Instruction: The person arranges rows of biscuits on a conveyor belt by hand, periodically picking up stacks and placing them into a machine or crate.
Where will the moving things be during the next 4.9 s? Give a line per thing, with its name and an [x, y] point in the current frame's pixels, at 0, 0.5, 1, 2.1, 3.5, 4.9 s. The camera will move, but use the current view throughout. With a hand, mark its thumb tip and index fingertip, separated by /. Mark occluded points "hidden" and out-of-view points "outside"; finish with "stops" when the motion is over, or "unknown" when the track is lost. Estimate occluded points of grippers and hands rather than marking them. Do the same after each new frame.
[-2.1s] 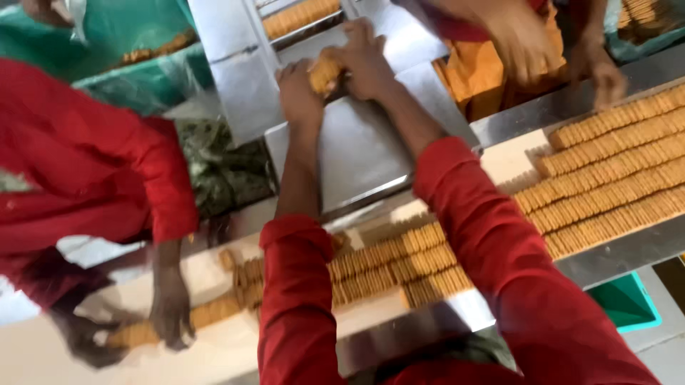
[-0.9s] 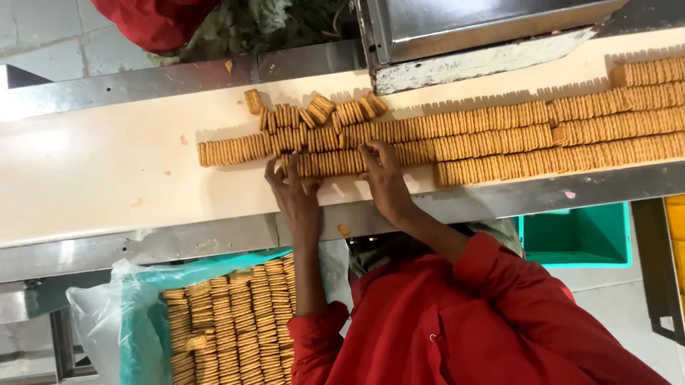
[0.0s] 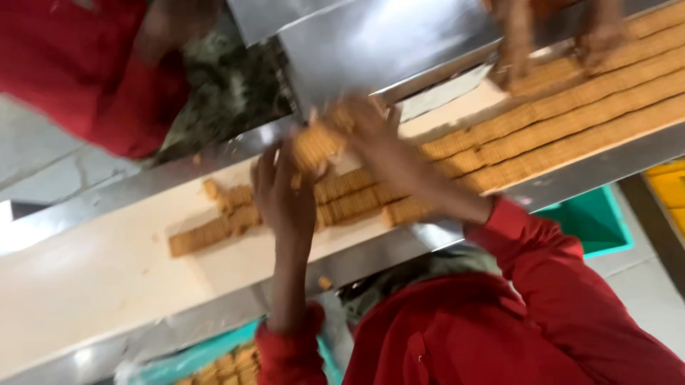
stack of golden biscuits: [319, 142] outside hidden hidden hidden hidden
stack of golden biscuits: [415, 210] [415, 210] [415, 210] [397, 204] hidden hidden
stack of golden biscuits: hidden hidden hidden [327, 182] [327, 182] [286, 218]
left hand: [314, 169]/[293, 141] outside outside [386, 228]/[365, 200] [311, 62]/[286, 43] [275, 240]/[261, 212]
right hand: [357, 147]/[322, 122] outside unknown

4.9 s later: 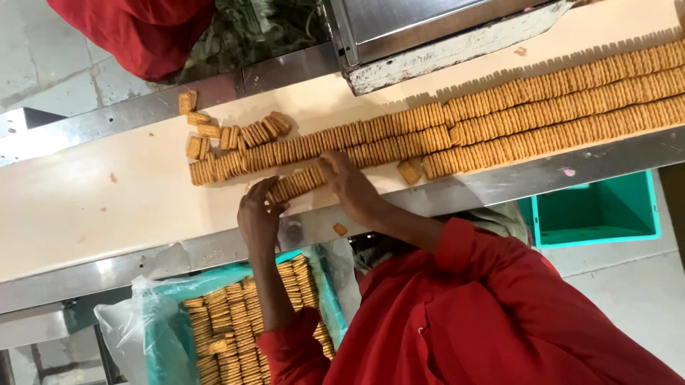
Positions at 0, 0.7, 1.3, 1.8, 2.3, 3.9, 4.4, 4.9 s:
stack of golden biscuits: [296, 184] [283, 186] outside outside hidden hidden hidden hidden
stack of golden biscuits: [462, 159] [462, 159] [462, 159] [462, 159] [462, 159] outside outside hidden
left hand: [285, 206]/[272, 177] [279, 204]/[269, 177] outside outside outside outside outside outside
right hand: [341, 186]/[320, 162] [295, 199]/[292, 160] outside unknown

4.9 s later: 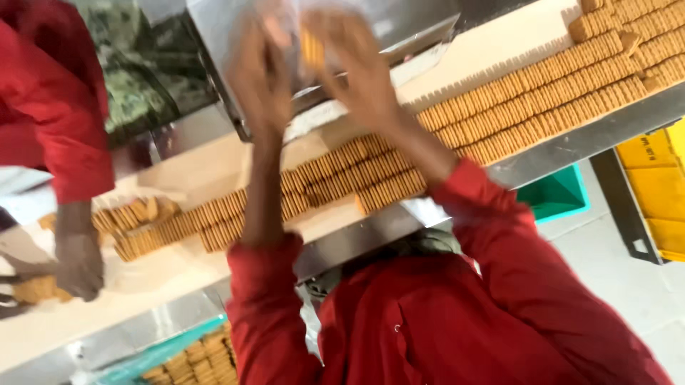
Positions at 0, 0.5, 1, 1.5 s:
stack of golden biscuits: [238, 229] [238, 229] [211, 256] [184, 266]
left hand: [274, 52]/[266, 57] [162, 282]/[149, 278] [168, 292]/[156, 277] [188, 290]/[146, 276]
right hand: [315, 73]/[313, 24] [271, 245]/[259, 214] [247, 244]/[234, 225] [203, 270]/[170, 260]

